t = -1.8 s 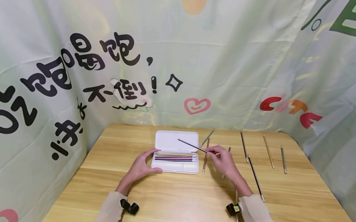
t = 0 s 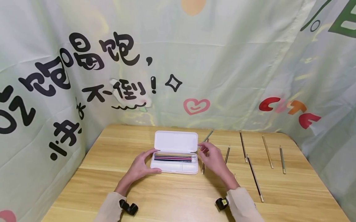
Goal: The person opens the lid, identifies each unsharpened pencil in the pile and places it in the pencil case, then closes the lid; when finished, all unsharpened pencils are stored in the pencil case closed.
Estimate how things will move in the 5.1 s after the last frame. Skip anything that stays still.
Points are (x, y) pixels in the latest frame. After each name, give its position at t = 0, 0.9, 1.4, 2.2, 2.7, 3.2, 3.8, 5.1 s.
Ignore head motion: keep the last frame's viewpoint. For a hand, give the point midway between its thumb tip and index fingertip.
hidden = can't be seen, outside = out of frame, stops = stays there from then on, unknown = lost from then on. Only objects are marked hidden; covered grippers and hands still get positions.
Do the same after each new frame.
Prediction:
red pencil: (205, 156) (212, 155) (212, 151) (189, 147) (176, 157) (172, 158) stops
right hand: (201, 150) (215, 157) (215, 153) (200, 152) (190, 159) (184, 161) (189, 155) (199, 148)

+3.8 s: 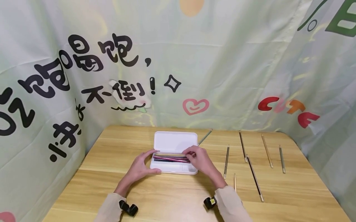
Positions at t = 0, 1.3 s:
right hand: (188, 156) (198, 148)

